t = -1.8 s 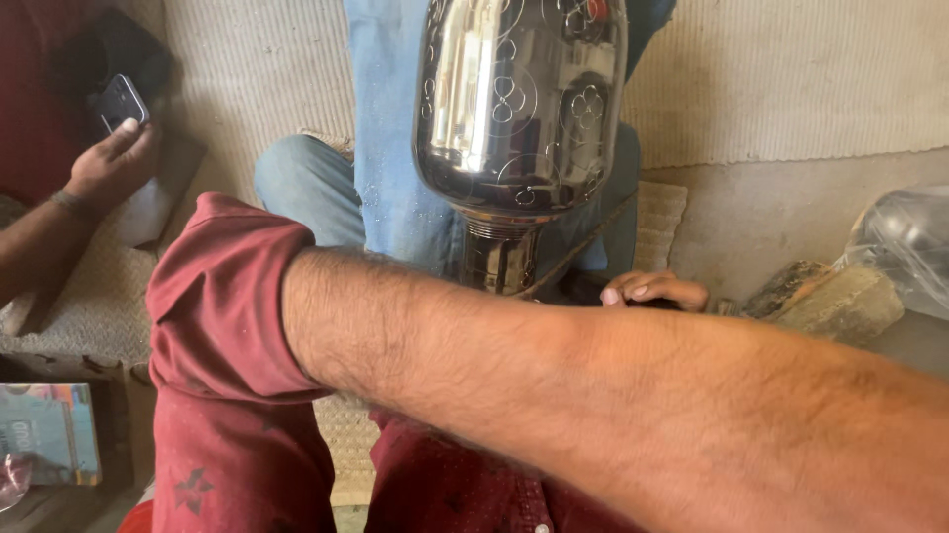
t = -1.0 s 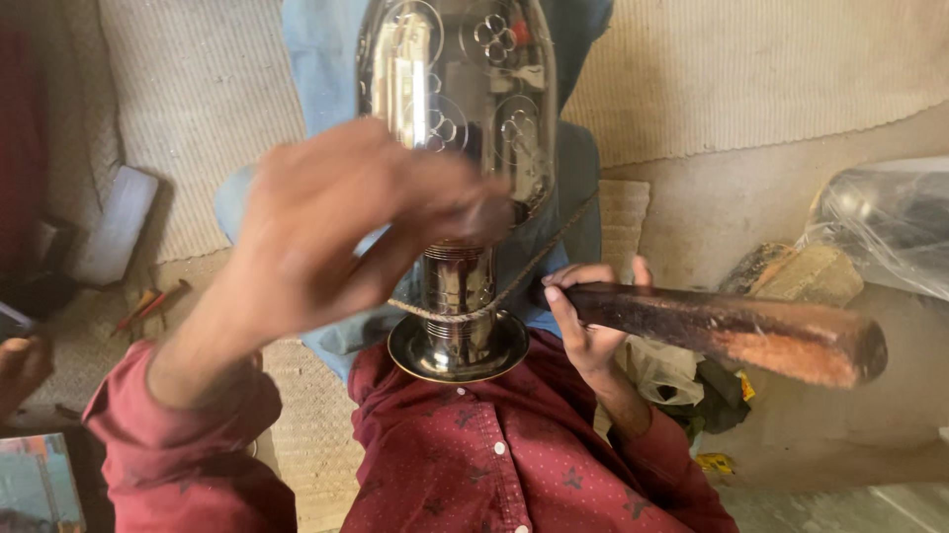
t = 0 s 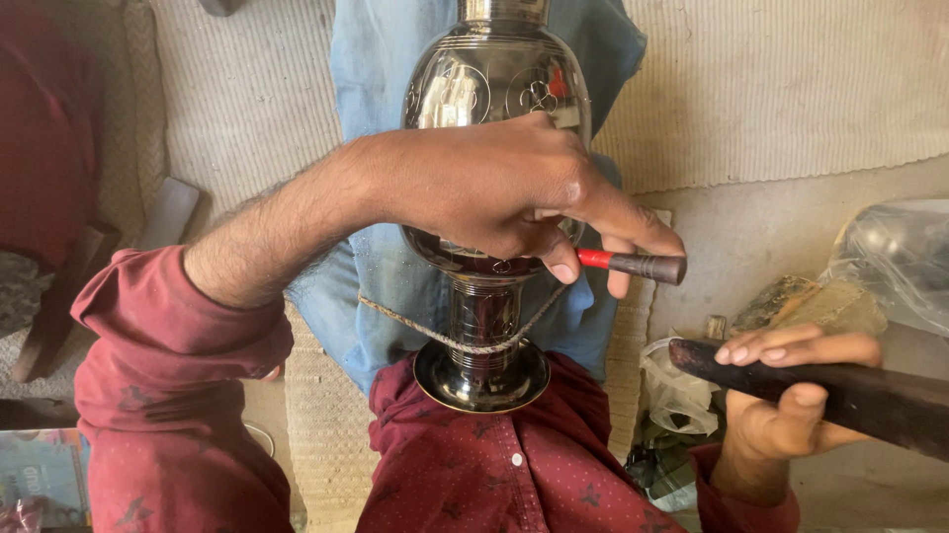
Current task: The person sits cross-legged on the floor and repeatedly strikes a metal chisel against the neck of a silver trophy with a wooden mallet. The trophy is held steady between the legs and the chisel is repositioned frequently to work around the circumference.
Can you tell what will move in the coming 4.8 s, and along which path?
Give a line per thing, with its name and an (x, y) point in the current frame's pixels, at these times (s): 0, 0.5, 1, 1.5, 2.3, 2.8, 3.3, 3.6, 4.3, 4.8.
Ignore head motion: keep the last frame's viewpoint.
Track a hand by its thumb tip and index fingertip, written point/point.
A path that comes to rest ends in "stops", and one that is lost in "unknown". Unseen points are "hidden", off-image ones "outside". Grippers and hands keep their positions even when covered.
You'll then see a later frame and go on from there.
metal chisel with red band: (611, 261) (607, 254) (565, 205) (484, 187) (447, 214) (440, 223) (456, 221) (470, 206) (518, 191) (587, 194)
dark wooden mallet: (838, 394) (777, 268) (873, 147) (662, 91) (585, 118) (605, 100) (584, 118) (577, 53) (673, 64) (785, 117)
left hand: (569, 286)/(688, 250) (571, 278)/(679, 234) (535, 226)/(596, 149) (497, 210)/(463, 128) (485, 234)/(419, 206) (486, 229)/(403, 209) (488, 230)/(415, 211) (502, 223)/(438, 182) (525, 220)/(511, 156) (565, 227)/(615, 140)
right hand: (775, 353)/(900, 342) (725, 297)/(821, 277) (781, 243)/(850, 154) (780, 124)/(713, 53) (807, 125)/(623, 55) (807, 122)/(670, 39) (790, 108)/(620, 22) (803, 83)/outside (826, 141)/(721, 38) (774, 232)/(813, 97)

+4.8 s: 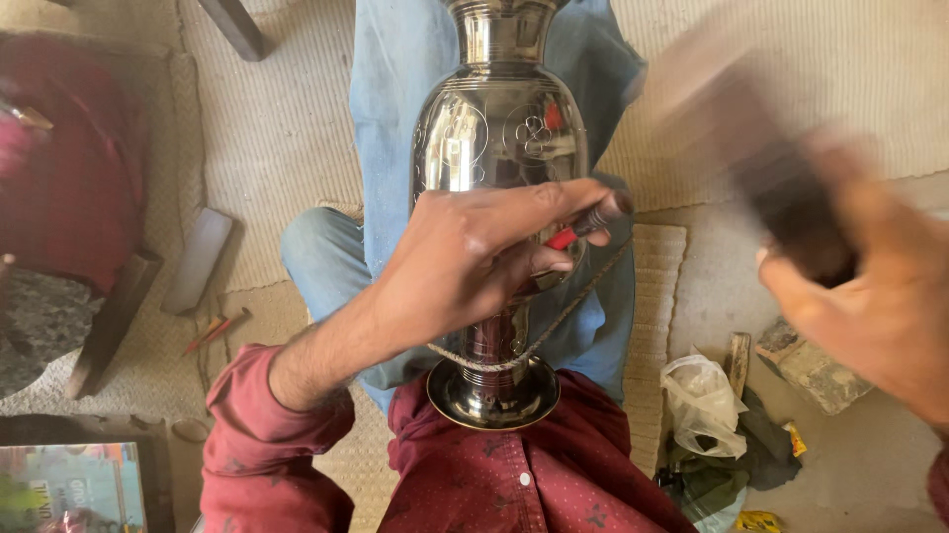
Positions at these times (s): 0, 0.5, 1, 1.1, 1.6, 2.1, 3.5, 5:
metal chisel with red band: (575, 231) (599, 266) (589, 257) (549, 227) (512, 240) (536, 241) (599, 319) (591, 266)
dark wooden mallet: (764, 155) (812, 266) (733, 271) (773, 253) (817, 167) (708, 183) (725, 341) (752, 339)
left hand: (558, 260)/(596, 184) (570, 291)/(653, 236) (567, 273)/(626, 228) (557, 256)/(578, 200) (521, 249)/(499, 200) (534, 252)/(540, 198) (567, 326)/(666, 331) (557, 271)/(614, 250)
right hand: (763, 261)/(786, 139) (753, 292)/(811, 267) (724, 312)/(800, 270) (727, 304)/(818, 259) (779, 246)/(798, 180) (842, 239)/(819, 162) (674, 341)/(749, 333) (673, 337)/(760, 329)

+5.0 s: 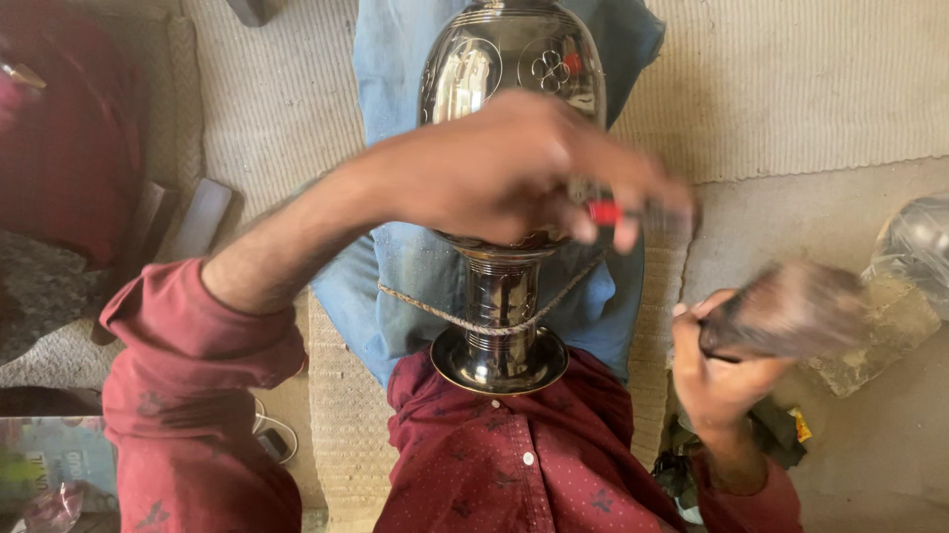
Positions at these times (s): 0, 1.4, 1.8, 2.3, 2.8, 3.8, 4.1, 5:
metal chisel with red band: (620, 213) (605, 238) (609, 270) (613, 288) (625, 256) (574, 183) (560, 176) hidden
dark wooden mallet: (783, 314) (854, 397) (789, 311) (732, 327) (859, 382) (854, 145) (760, 118) (659, 170)
left hand: (580, 222)/(648, 192) (584, 270)/(651, 218) (575, 275)/(670, 271) (585, 290)/(677, 302) (587, 270)/(698, 259) (564, 205)/(604, 127) (531, 202)/(568, 119) (496, 226)/(471, 205)
right hand: (692, 314)/(796, 300) (790, 364)/outside (725, 329)/(825, 327) (708, 320)/(784, 346) (779, 331)/outside (813, 241)/(873, 164) (829, 212)/(848, 168) (793, 198)/(701, 132)

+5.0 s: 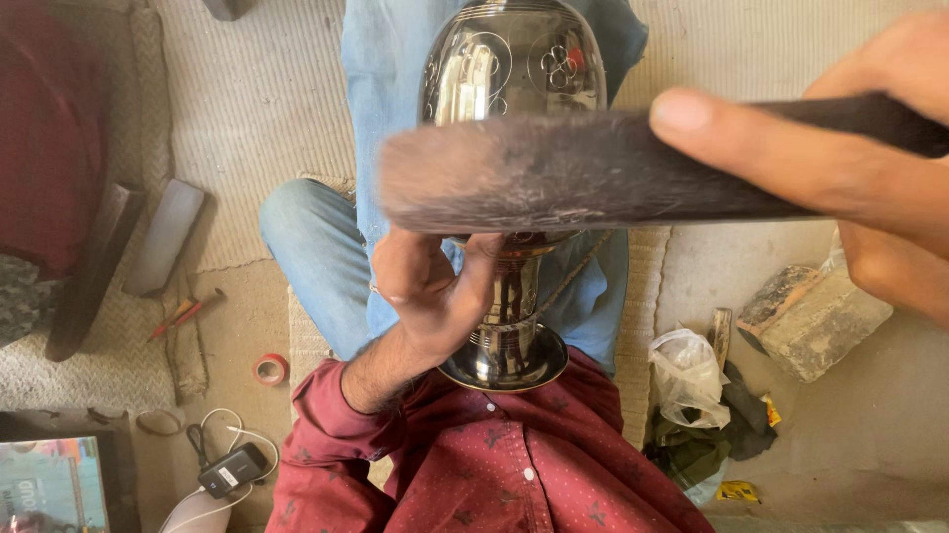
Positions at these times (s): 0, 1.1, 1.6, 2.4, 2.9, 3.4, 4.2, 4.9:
metal chisel with red band: hidden (392, 300) (438, 346) (428, 316) (421, 297) (561, 173) (613, 225) (526, 216)
dark wooden mallet: (652, 167) (602, 331) (625, 314) (603, 293) (774, 362) (726, 285) (899, 350) (710, 168)
left hand: (489, 224)/(465, 203) (416, 295)/(356, 294) (466, 336)/(419, 372) (440, 341)/(457, 305) (446, 302)/(429, 281) (558, 206)/(583, 118) (589, 254)/(683, 190) (510, 218)/(488, 182)
right hand: (777, 195)/(697, 130) (533, 395)/(556, 325) (573, 365)/(580, 298) (565, 347)/(566, 289) (621, 348)/(690, 305) (606, 324)/(638, 297) (813, 306)/(877, 295) (895, 213)/(839, 152)

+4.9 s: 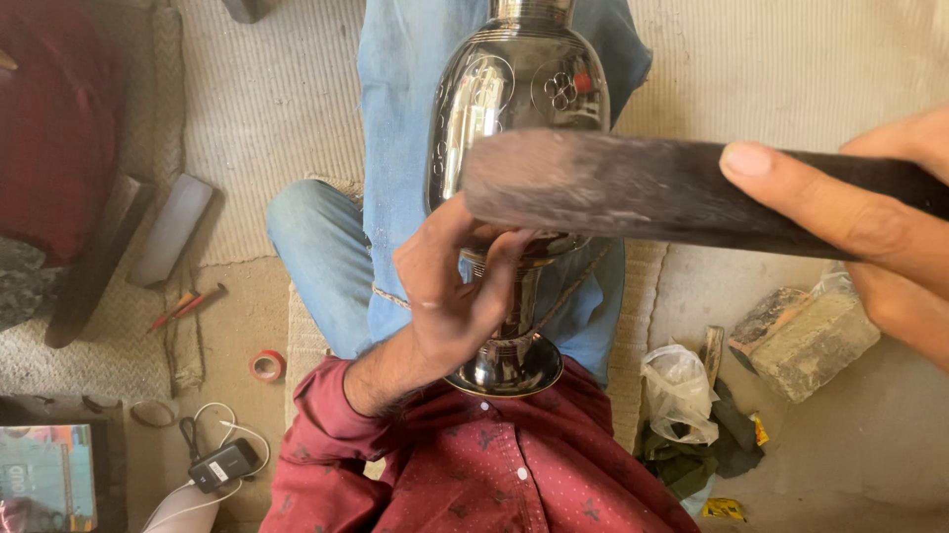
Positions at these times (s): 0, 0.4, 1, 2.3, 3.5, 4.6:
metal chisel with red band: (529, 228) (490, 222) (597, 229) (528, 223) hidden (541, 240)
dark wooden mallet: (697, 192) (686, 156) (808, 222) (726, 168) (601, 250) (696, 205)
left hand: (515, 229)/(497, 196) (515, 232)/(479, 209) (577, 263)/(637, 203) (511, 228)/(529, 188) (497, 266)/(441, 221) (549, 252)/(543, 220)
right hand: (856, 241)/(809, 185) (818, 213)/(752, 150) (781, 287)/(875, 233) (780, 250)/(791, 164) (771, 259)/(632, 228) (836, 260)/(790, 172)

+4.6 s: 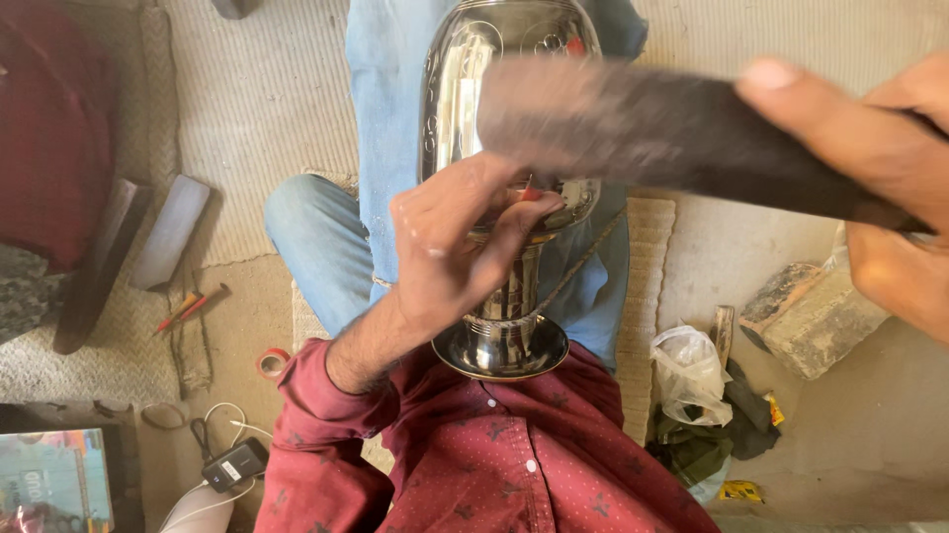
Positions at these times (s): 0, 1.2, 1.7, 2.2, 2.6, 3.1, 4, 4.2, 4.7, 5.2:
metal chisel with red band: (531, 188) (591, 308) (598, 279) (597, 296) (596, 235) (527, 160) (469, 188) (459, 186) (460, 203) (515, 172)
dark wooden mallet: (704, 141) (723, 357) (727, 304) (790, 335) (732, 217) (800, 41) (606, 55) (635, 81) (624, 115) (699, 63)
left hand: (540, 203)/(530, 162) (560, 304)/(641, 309) (569, 299)/(649, 268) (569, 315)/(648, 293) (576, 263)/(627, 204) (529, 187)/(518, 101) (504, 209)/(442, 175) (503, 203)/(430, 172) (492, 204)/(417, 180) (532, 199)/(498, 125)
right hand: (868, 192)/(815, 83) (685, 318)/(735, 323) (683, 323)/(764, 309) (705, 313)/(762, 304) (745, 277)/(797, 204) (840, 161)/(833, 74) (797, 118)/(729, 1) (796, 117)/outside (785, 125)/(681, 5) (854, 144)/(767, 10)

